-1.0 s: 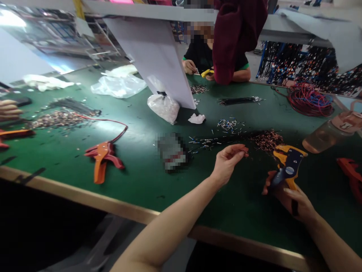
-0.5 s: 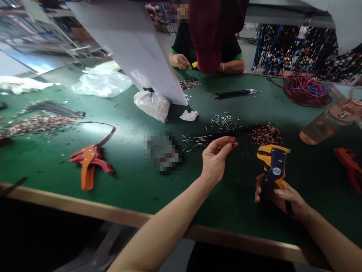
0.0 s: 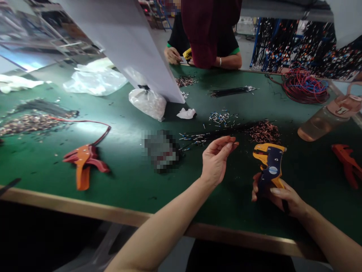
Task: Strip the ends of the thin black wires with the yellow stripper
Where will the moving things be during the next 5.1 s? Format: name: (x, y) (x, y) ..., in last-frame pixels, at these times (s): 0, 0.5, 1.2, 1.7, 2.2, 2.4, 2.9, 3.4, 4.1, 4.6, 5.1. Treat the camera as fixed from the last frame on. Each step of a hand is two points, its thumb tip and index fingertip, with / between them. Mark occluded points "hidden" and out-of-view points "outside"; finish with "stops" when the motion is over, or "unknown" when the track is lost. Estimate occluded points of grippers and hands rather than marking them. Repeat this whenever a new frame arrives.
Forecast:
right hand: (272, 191)/(255, 180) (269, 190)/(257, 185) (268, 188)/(256, 184) (268, 188)/(256, 184) (267, 188)/(256, 185) (267, 189)/(255, 186) (267, 189)/(257, 188) (267, 182)/(264, 187) (270, 185)/(259, 183) (266, 185)/(260, 188) (267, 184)/(261, 189)

